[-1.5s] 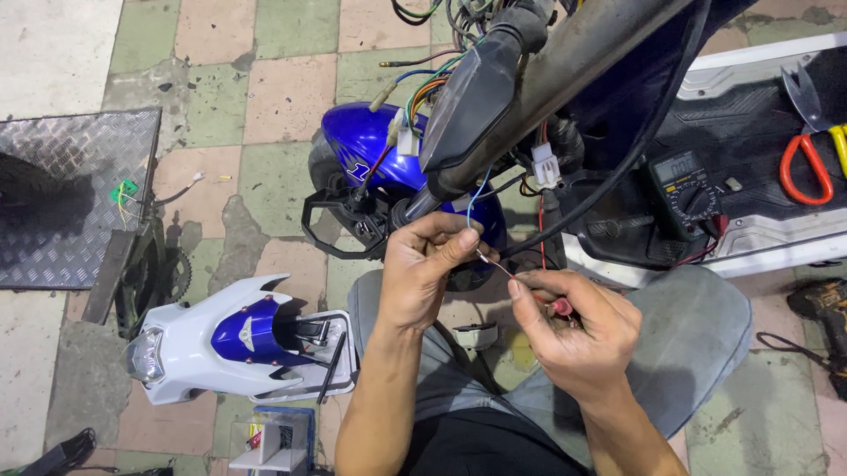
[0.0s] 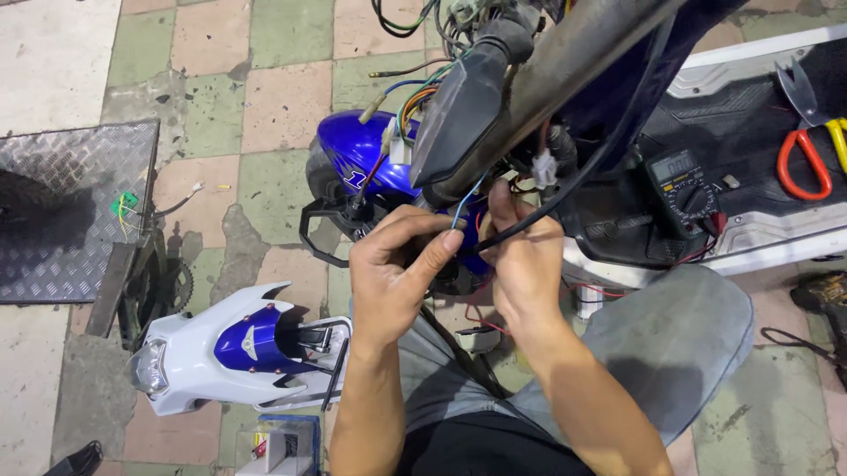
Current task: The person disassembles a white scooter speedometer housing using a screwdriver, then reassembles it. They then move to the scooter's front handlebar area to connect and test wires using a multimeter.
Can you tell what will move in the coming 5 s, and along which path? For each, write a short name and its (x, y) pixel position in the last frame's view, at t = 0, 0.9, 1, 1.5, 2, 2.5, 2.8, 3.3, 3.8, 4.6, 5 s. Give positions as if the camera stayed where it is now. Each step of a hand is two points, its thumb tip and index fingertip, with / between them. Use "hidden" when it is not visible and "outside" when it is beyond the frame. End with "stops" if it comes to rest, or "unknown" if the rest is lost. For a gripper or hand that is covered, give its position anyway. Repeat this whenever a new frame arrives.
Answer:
red multimeter test probe: hidden (525, 206) (524, 207) (522, 207) (525, 209) (536, 207) hidden hidden hidden (544, 202) (540, 208)
light blue wire: (462, 208) (458, 203) (461, 201) (469, 198) (464, 208) hidden hidden hidden hidden hidden (472, 186)
left hand: (462, 232)/(458, 220) (474, 228)/(457, 225) (474, 228)/(460, 227) (471, 218)/(465, 220) (469, 219)/(466, 218) (432, 223)/(431, 219) (484, 214)/(486, 205) (483, 205)/(481, 203) (488, 202)/(484, 196) (483, 210)/(484, 212) (465, 218)/(457, 204)
right hand: (494, 184)/(486, 225) (484, 186)/(498, 214) (483, 188)/(495, 213) (478, 188)/(489, 202) (486, 192)/(492, 204) (506, 196)/(519, 226) (511, 199)/(523, 225) (513, 198)/(530, 225) (508, 193)/(528, 223) (503, 202)/(524, 224) (495, 192)/(512, 214)

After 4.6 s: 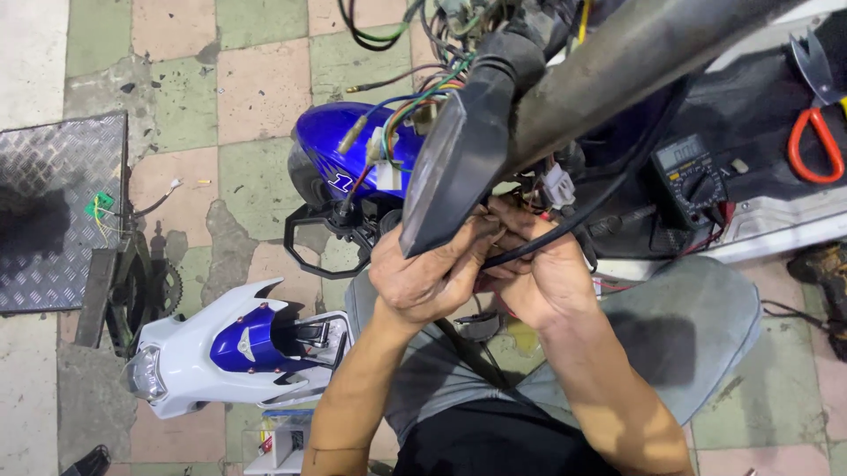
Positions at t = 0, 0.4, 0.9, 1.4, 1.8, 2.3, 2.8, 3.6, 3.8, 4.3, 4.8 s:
red multimeter test probe: (543, 216) (538, 223) (535, 227) (527, 227) (518, 233) (521, 233) (515, 231) (536, 296) (555, 301) (549, 345) (569, 349)
light blue wire: hidden (464, 213) (462, 226) (469, 224) (461, 221) (465, 217) (462, 216) (459, 226) (464, 226) (474, 234) (474, 234)
white connector with multicolored wires: (389, 176) (389, 176) (389, 176) (389, 176) (389, 176) (389, 176) (389, 176) (389, 176) (389, 176) (389, 176) (358, 160)
left hand: (477, 230)/(478, 235) (457, 247)/(448, 234) (455, 250)/(439, 241) (458, 246)/(455, 254) (444, 238)/(438, 245) (458, 237)/(445, 244) (459, 237)/(458, 240) (443, 251)/(440, 251) (440, 253)/(437, 250) (344, 219)/(344, 193) (347, 177)/(344, 152)
right hand: (497, 215)/(520, 240) (489, 205)/(508, 230) (483, 198)/(500, 226) (476, 195)/(486, 207) (474, 194)/(480, 207) (471, 201)/(474, 206) (472, 199)/(473, 203) (503, 282)/(506, 272) (524, 283)/(527, 277) (509, 324)/(521, 315) (530, 322)/(540, 316)

